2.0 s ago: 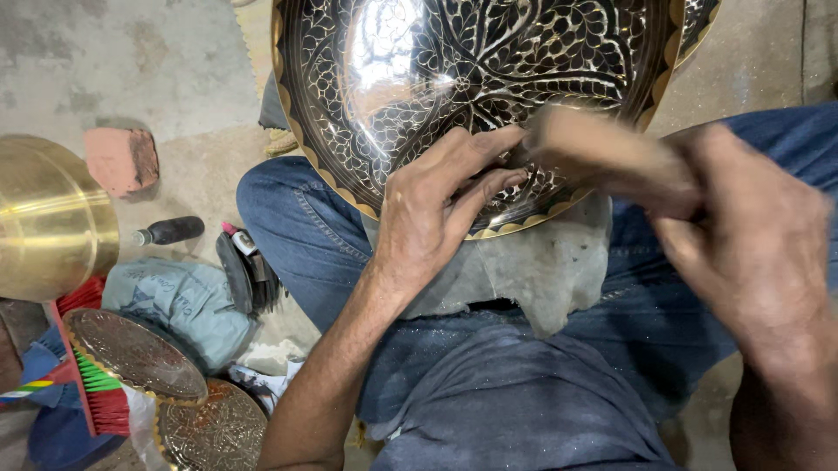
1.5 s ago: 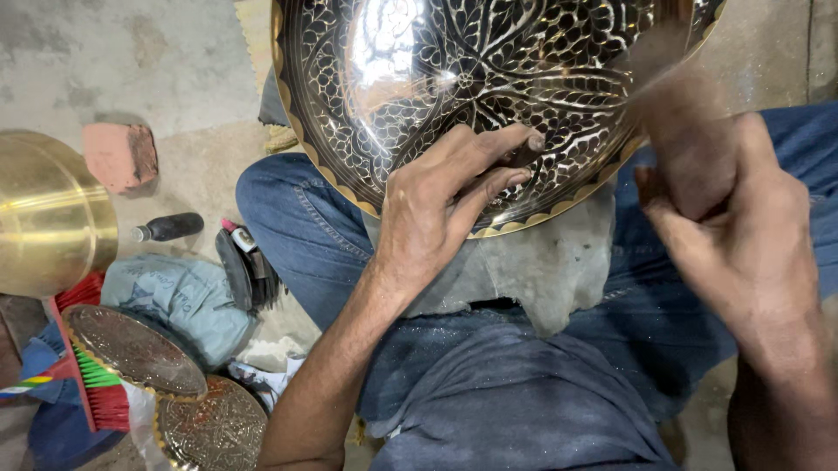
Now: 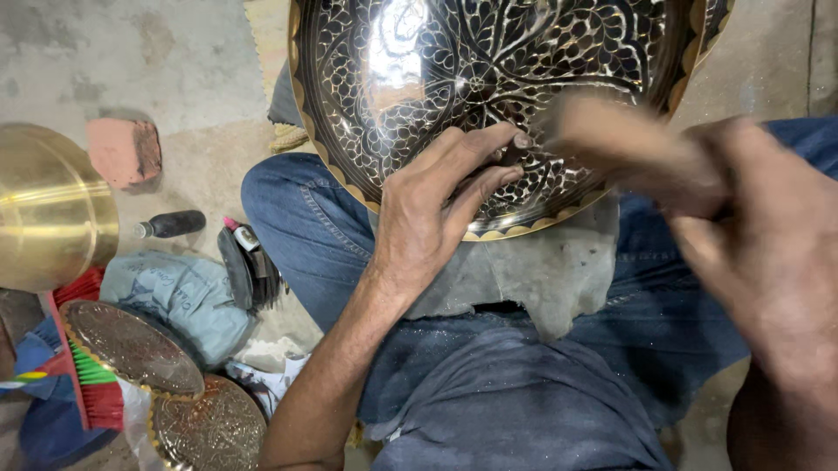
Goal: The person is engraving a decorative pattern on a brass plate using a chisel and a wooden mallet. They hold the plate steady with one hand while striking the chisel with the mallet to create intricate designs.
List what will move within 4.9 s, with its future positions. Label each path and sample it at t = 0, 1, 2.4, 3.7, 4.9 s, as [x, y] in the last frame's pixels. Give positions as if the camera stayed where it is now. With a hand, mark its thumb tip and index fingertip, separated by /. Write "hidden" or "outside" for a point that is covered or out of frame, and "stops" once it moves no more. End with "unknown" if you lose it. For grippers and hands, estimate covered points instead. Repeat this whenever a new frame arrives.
wooden block mallet: [639, 154] [638, 160] [680, 136] [808, 112] [677, 131]
small metal chisel: [515, 147] [521, 142] [536, 135] [541, 130] [550, 124]
left hand: [508, 177]/[505, 129] [520, 163]/[528, 117] [527, 166]/[533, 119] [539, 163]/[541, 115] [539, 159]/[542, 110]
right hand: [665, 196]/[690, 152] [678, 205]/[700, 148] [675, 203]/[715, 153] [714, 160]/[736, 132] [707, 177]/[734, 142]

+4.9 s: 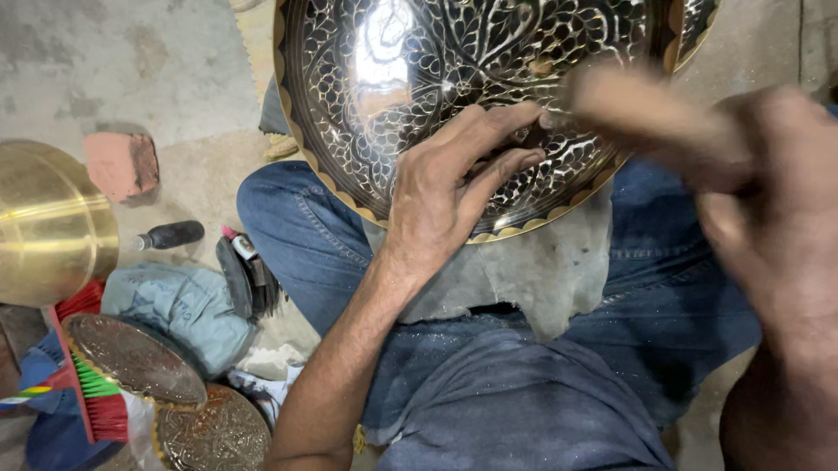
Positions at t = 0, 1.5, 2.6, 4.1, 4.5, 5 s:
wooden block mallet: [665, 128] [630, 147] [804, 104] [741, 99] [730, 75] [726, 73]
small metal chisel: [537, 126] [522, 136] [367, 182] [442, 198] [424, 191] [415, 185]
left hand: [528, 161]/[528, 112] [527, 159]/[530, 105] [399, 187]/[362, 156] [462, 190]/[438, 170] [453, 187]/[426, 160] [443, 188]/[415, 159]
right hand: [697, 172]/[721, 138] [672, 199]/[702, 139] [699, 144]/[723, 139] [639, 150]/[647, 164] [638, 120]/[651, 125] [635, 121]/[644, 122]

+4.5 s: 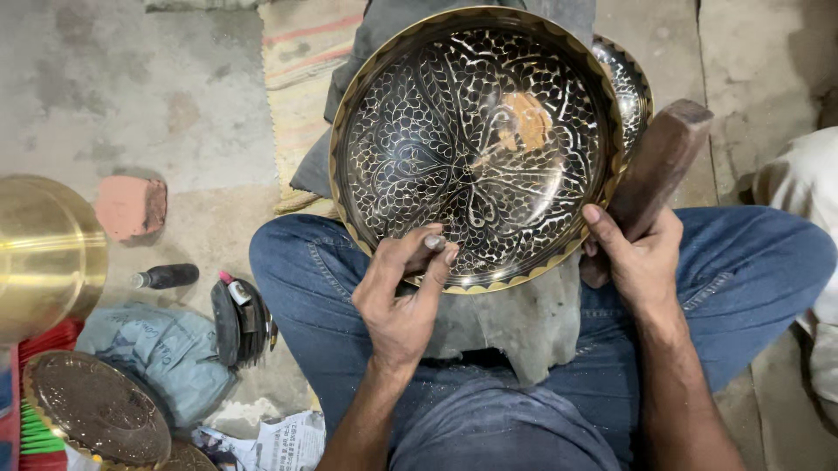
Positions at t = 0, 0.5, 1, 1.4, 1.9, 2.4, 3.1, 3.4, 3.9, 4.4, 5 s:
wooden block mallet: [651, 183] [648, 182] [643, 185] [640, 184] [648, 188] [657, 184] [626, 173] [575, 200] [577, 198] [581, 191] [588, 191]
small metal chisel: [427, 250] [419, 245] [427, 250] [430, 247] [438, 250] [443, 216] [490, 187] [494, 193] stops
left hand: [450, 249]/[431, 226] [441, 249]/[421, 224] [449, 249]/[431, 227] [452, 248]/[435, 225] [456, 248]/[439, 226] [464, 227]/[443, 196] [496, 212]/[491, 179] [495, 214]/[494, 179] stops
right hand: [589, 209]/[599, 213] [587, 209]/[594, 211] [584, 211]/[593, 212] [583, 211]/[589, 212] [586, 212]/[590, 220] [590, 212]/[596, 217] [607, 226]/[657, 184] [614, 254]/[628, 192] [617, 247]/[632, 198] [624, 236]/[642, 196] [634, 225]/[651, 191]

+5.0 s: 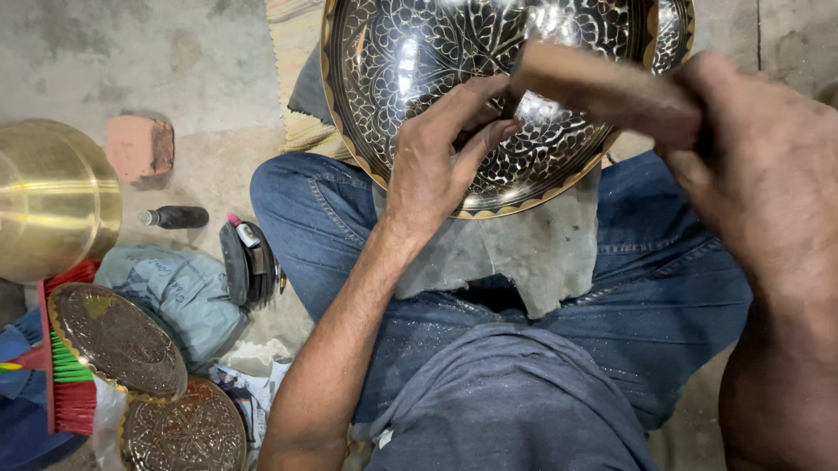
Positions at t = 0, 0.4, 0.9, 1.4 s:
wooden block mallet: [611, 94] [607, 99] [637, 67] [611, 98]
right hand: [664, 132]/[687, 85] [655, 145]/[683, 97] [659, 126]/[698, 82] [658, 149]/[683, 91]

